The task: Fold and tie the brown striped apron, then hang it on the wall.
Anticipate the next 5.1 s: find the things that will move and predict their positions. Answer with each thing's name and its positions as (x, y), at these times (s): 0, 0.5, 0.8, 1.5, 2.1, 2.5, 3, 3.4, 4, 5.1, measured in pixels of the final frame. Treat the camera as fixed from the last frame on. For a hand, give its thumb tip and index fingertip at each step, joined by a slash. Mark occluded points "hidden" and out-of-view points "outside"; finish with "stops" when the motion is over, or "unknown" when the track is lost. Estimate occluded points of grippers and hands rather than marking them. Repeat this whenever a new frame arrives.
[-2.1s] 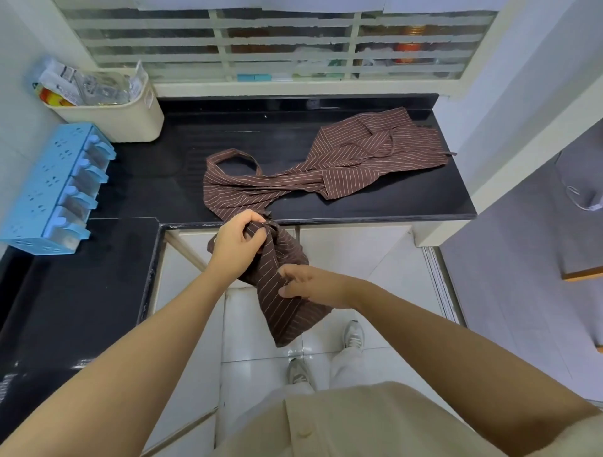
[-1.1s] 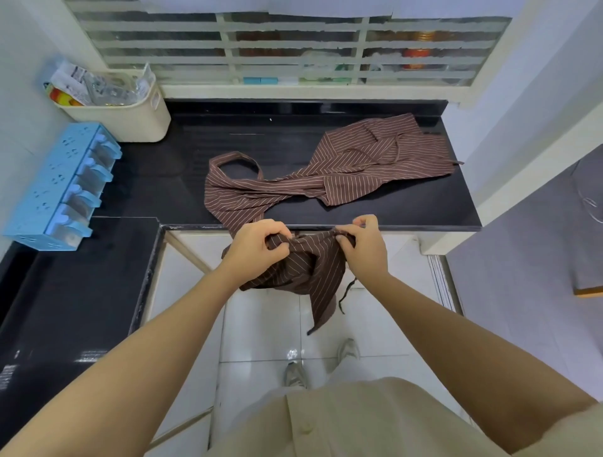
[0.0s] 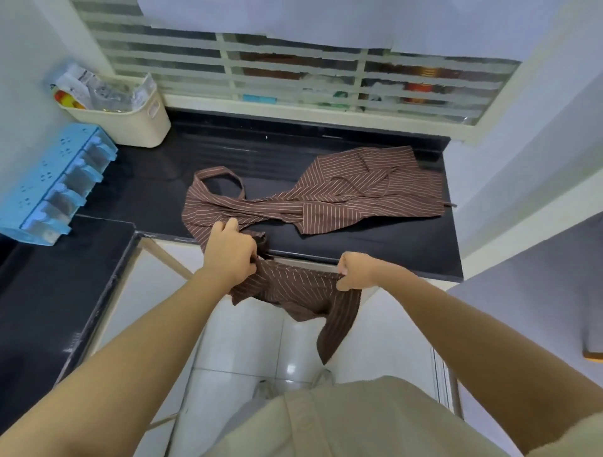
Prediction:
brown striped apron with coffee logo: (300, 290) (310, 228) (274, 189) (262, 182) (283, 200) (282, 196) (275, 195) (267, 186) (270, 191) (310, 208)
left hand: (257, 259)/(251, 253) (240, 209)/(236, 200) (204, 172)/(202, 162) (258, 188)/(260, 167) (275, 188)/(267, 184) (267, 193)/(267, 191) (262, 196)/(262, 197) (276, 189)/(273, 194) (271, 183)/(270, 189) (332, 136)/(353, 139)
right hand: (341, 286)/(345, 280) (368, 176)/(370, 174) (321, 137)/(321, 135) (283, 140)/(289, 128) (343, 201)/(343, 205) (321, 218)/(329, 218) (314, 201)/(303, 201) (288, 208)/(284, 197) (321, 191)/(318, 198) (389, 204)/(392, 200)

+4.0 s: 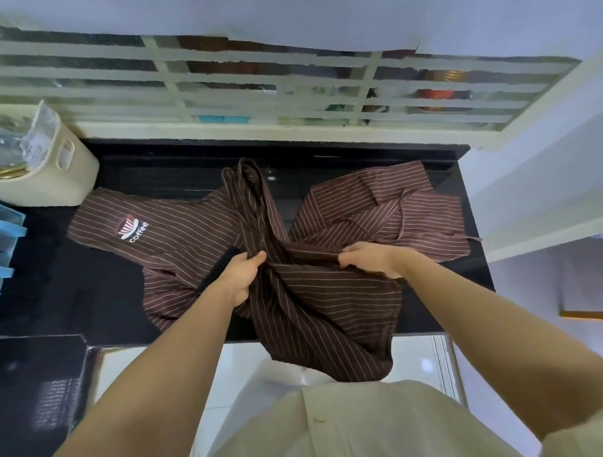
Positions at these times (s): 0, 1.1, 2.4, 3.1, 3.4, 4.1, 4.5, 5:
brown striped apron with coffee logo: (269, 264) (320, 269) (292, 238) (301, 247) (317, 253) (349, 262) (346, 252) (321, 244)
left hand: (267, 251)/(263, 251) (349, 192)/(376, 192) (320, 265)/(289, 245) (320, 259)/(284, 247) (316, 310)/(279, 335) (380, 336)/(383, 345) (322, 299)/(327, 317) (241, 279)/(240, 294)
right hand: (339, 261)/(335, 268) (415, 252)/(414, 241) (392, 225)/(381, 210) (404, 230)/(399, 229) (428, 213)/(427, 220) (454, 223)/(460, 202) (455, 206)/(456, 181) (338, 283)/(330, 228)

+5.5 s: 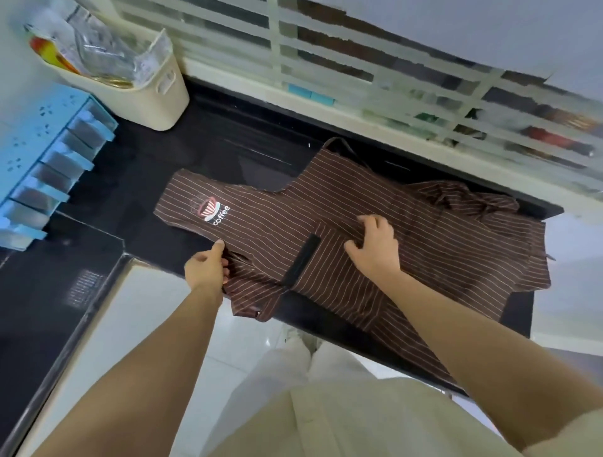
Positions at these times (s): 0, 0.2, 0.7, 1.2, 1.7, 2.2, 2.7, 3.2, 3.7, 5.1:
brown striped apron with coffee logo: (353, 240) (359, 243) (342, 239) (332, 240) (337, 243) (347, 246) (358, 253) (355, 251) (350, 251) (347, 250)
left hand: (220, 239)/(224, 255) (208, 239)/(217, 254) (174, 200)/(173, 200) (152, 210)/(148, 204) (214, 236)/(224, 209) (291, 274)/(296, 246) (325, 283)/(326, 264) (316, 277)/(322, 258) (327, 308)/(326, 261) (311, 279)/(320, 266)
right hand: (347, 239)/(361, 212) (276, 265)/(279, 231) (238, 263)/(251, 228) (249, 250)/(255, 225) (279, 264)/(299, 246) (388, 325)/(411, 313) (467, 374)/(486, 378) (478, 376)/(471, 370) (477, 400)/(500, 394) (327, 268)/(341, 244)

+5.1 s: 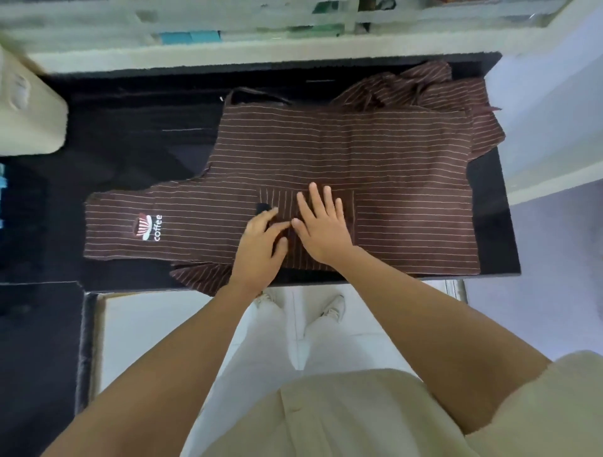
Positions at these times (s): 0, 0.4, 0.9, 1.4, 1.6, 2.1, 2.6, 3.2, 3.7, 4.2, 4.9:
brown striped apron with coffee logo: (306, 190) (300, 189) (317, 184) (355, 185) (358, 186) (383, 185) (382, 188) (382, 192) (386, 190) (383, 189) (388, 184)
left hand: (283, 234)/(287, 218) (149, 240)/(140, 258) (230, 192)/(227, 188) (377, 250)/(368, 210) (375, 235)/(363, 198) (378, 243)/(368, 209) (332, 261)/(337, 236) (296, 261)/(300, 242) (358, 249)/(355, 209) (351, 250)/(345, 210) (313, 232)/(310, 230)
right hand: (295, 217)/(300, 187) (241, 198)/(258, 170) (278, 166)/(274, 170) (415, 196)/(395, 210) (407, 197)/(403, 197) (469, 227)/(460, 233) (465, 240)/(461, 240) (468, 249)/(471, 241) (409, 222)/(423, 192) (393, 220)/(401, 192) (332, 265)/(334, 217)

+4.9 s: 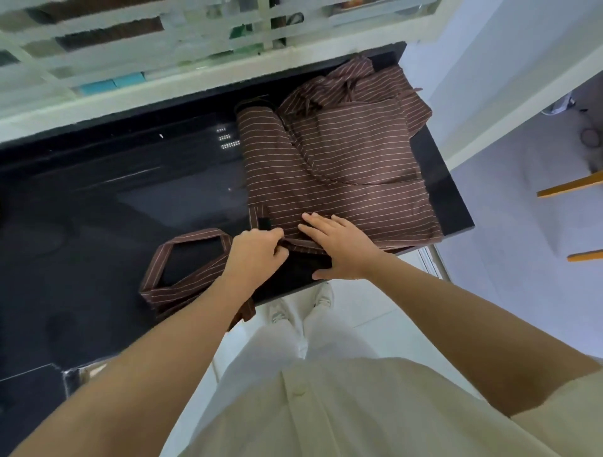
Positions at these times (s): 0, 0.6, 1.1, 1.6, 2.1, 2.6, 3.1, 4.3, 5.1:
brown striped apron with coffee logo: (339, 179) (330, 164) (330, 154) (328, 143) (326, 145) (322, 154) (321, 148) (324, 154) (328, 159)
left hand: (283, 242)/(281, 241) (286, 244)/(277, 201) (263, 173)/(260, 187) (254, 165)/(254, 182) (252, 166)/(245, 180) (243, 177)/(243, 191) (245, 169)/(227, 166) (276, 162)/(267, 145) (269, 169)/(262, 156)
right hand: (310, 267)/(300, 222) (324, 192)/(322, 194) (360, 135)/(364, 129) (372, 85)/(377, 93) (392, 141)/(390, 145) (395, 133)/(398, 143) (398, 125)/(407, 115) (309, 156)/(305, 132) (293, 161)/(296, 145)

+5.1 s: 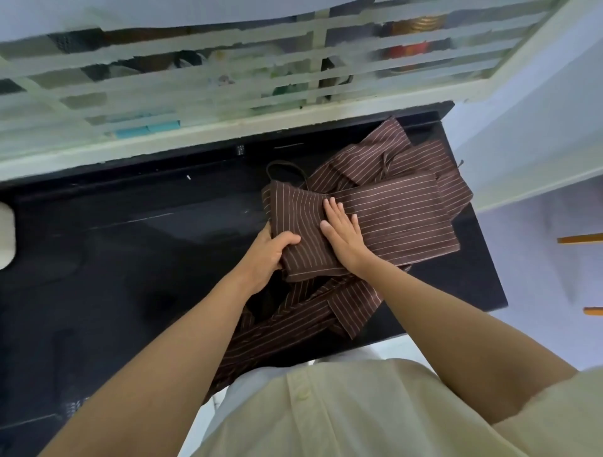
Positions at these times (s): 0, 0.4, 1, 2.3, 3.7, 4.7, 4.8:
brown striped apron with coffee logo: (363, 226) (401, 210) (403, 209) (401, 220) (359, 317) (392, 288) (390, 288)
brown striped apron with neck loop: (330, 300) (330, 300) (330, 300) (330, 300) (296, 267) (325, 312) (325, 312)
left hand: (301, 235)/(294, 218) (383, 201)/(354, 174) (453, 215)/(423, 184) (369, 229)/(349, 222) (310, 277)/(321, 277) (295, 284)/(299, 303) (344, 332)/(340, 322)
right hand: (324, 220)/(327, 200) (397, 216)/(367, 216) (470, 209)/(440, 214) (435, 218)/(438, 219) (386, 287)/(378, 283) (403, 236)/(399, 227) (405, 233)/(413, 216)

